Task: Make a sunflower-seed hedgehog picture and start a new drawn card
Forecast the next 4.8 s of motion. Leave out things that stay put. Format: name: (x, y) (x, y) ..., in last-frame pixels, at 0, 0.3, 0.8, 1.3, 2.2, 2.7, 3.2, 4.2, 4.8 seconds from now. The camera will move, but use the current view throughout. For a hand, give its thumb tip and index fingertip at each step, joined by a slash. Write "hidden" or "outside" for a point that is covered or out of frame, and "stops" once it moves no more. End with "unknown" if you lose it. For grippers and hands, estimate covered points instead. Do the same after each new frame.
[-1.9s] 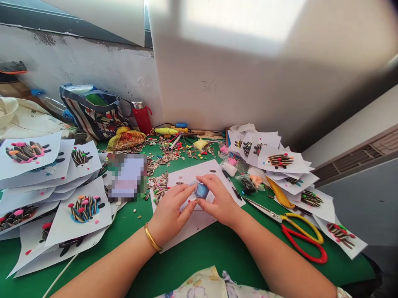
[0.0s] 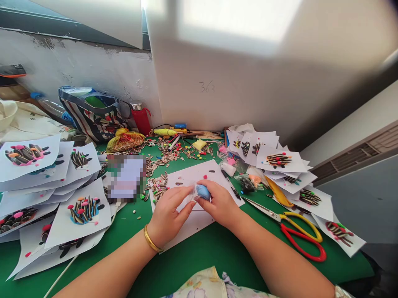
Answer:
left hand: (192, 203)/(195, 188) (190, 199)/(191, 183) (193, 204)/(193, 181) (187, 194)/(187, 192) (188, 197)/(198, 190) (185, 194)/(194, 185) (190, 199)/(197, 192) (185, 194)/(193, 186) (187, 196)/(195, 187)
right hand: (197, 198)/(196, 186) (198, 196)/(198, 185) (199, 197)/(196, 184) (197, 199)/(195, 184) (196, 198)/(194, 192) (194, 203)/(195, 184) (200, 199)/(197, 197) (198, 197)/(192, 187) (194, 205)/(192, 191)

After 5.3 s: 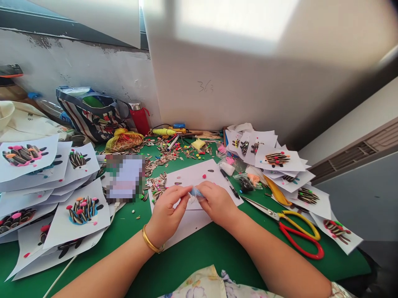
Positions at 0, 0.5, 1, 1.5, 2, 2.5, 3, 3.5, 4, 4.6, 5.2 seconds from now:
left hand: (187, 197)/(194, 188) (186, 195)/(193, 187) (189, 198)/(190, 190) (191, 200)/(191, 196) (190, 198)/(190, 190) (186, 192)/(184, 186) (190, 198)/(191, 190) (190, 198)/(190, 194) stops
right hand: (198, 196)/(191, 192) (199, 190)/(196, 188) (199, 191)/(197, 191) (197, 193)/(195, 193) (196, 194)/(195, 190) (202, 192)/(197, 179) (197, 198)/(194, 193) (193, 205)/(189, 194) (196, 202)/(190, 194) (196, 198)/(192, 201) (196, 195)/(193, 200)

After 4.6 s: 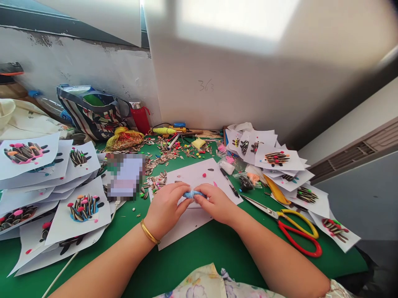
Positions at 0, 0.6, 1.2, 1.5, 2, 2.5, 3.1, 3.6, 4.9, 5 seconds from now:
clear plastic bag of blue clay: (195, 195) (193, 196) (197, 188) (199, 185) (205, 174) (198, 169) stops
small piece of blue clay: hidden hidden (185, 191) (175, 190) (174, 187) (186, 192) (189, 190) (192, 193) stops
left hand: (191, 198)/(191, 192) (190, 197)/(191, 194) (187, 193)/(191, 187) (183, 188)/(184, 191) (181, 187)/(184, 180) (191, 198)/(189, 187) (190, 193)/(187, 187) (190, 194)/(191, 189) (193, 193)/(195, 193) (194, 195)/(197, 195)
right hand: (196, 196)/(192, 199) (196, 193)/(193, 198) (200, 186)/(196, 189) (201, 185)/(197, 188) (205, 183)/(206, 168) (204, 178)/(202, 165) (192, 200)/(188, 183) (193, 198)/(190, 190) (193, 198)/(191, 188) (194, 196)/(191, 193)

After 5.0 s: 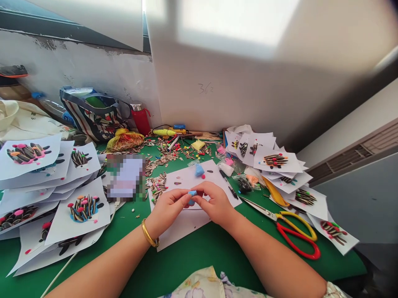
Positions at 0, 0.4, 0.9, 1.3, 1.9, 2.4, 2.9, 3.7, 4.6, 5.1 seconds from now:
small piece of blue clay: (192, 195) (188, 194) (188, 195) (190, 196) (188, 198) (189, 202) (193, 202) (192, 207) (192, 200) (193, 202)
right hand: (193, 198)/(190, 194) (195, 196)/(191, 192) (195, 194)/(193, 201) (192, 197)/(195, 203) (191, 196)/(187, 192) (191, 197)/(186, 188) (188, 204)/(187, 197) (191, 201)/(189, 198) (195, 202)/(188, 197) (190, 205)/(188, 197)

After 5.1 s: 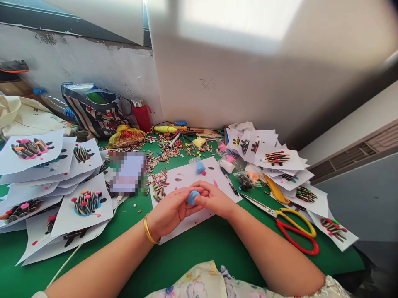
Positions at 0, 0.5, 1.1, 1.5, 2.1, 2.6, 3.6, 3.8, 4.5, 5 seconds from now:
small piece of blue clay: (193, 198) (193, 200) (194, 197) (196, 196) (193, 197) (194, 199) (194, 194) (194, 194) (187, 192) (191, 197)
left hand: (192, 190)/(203, 191) (190, 189)/(201, 189) (188, 185)/(203, 188) (189, 187)/(204, 189) (191, 190)/(202, 189) (190, 188)/(203, 189) (184, 182)/(202, 184) (185, 183)/(202, 186) (191, 189)/(195, 184) (183, 183)/(190, 176)
right hand: (191, 200)/(188, 193) (193, 194)/(188, 193) (191, 205)/(187, 189) (189, 205)/(188, 190) (191, 199)/(187, 191) (193, 194)/(189, 194) (191, 204)/(187, 190) (190, 202)/(187, 191) (194, 191)/(191, 183) (191, 200)/(188, 196)

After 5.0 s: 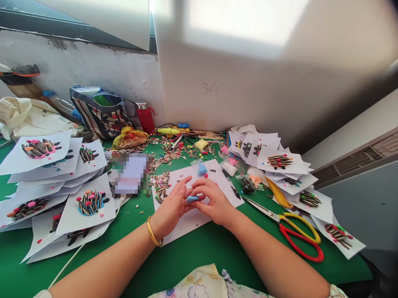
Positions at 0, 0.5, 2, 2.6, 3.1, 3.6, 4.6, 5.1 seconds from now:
left hand: (185, 185)/(192, 177) (197, 195)/(198, 190) (194, 194)/(195, 188) (196, 195)/(197, 189) (194, 195)/(195, 193) (193, 193)/(195, 193) (194, 196)/(198, 190) (193, 194)/(195, 193)
right hand: (193, 202)/(190, 197) (195, 198)/(195, 187) (194, 198)/(191, 198) (195, 200)/(196, 203) (197, 199)/(196, 199) (196, 198)/(195, 202) (195, 200)/(195, 204) (193, 202)/(192, 201)

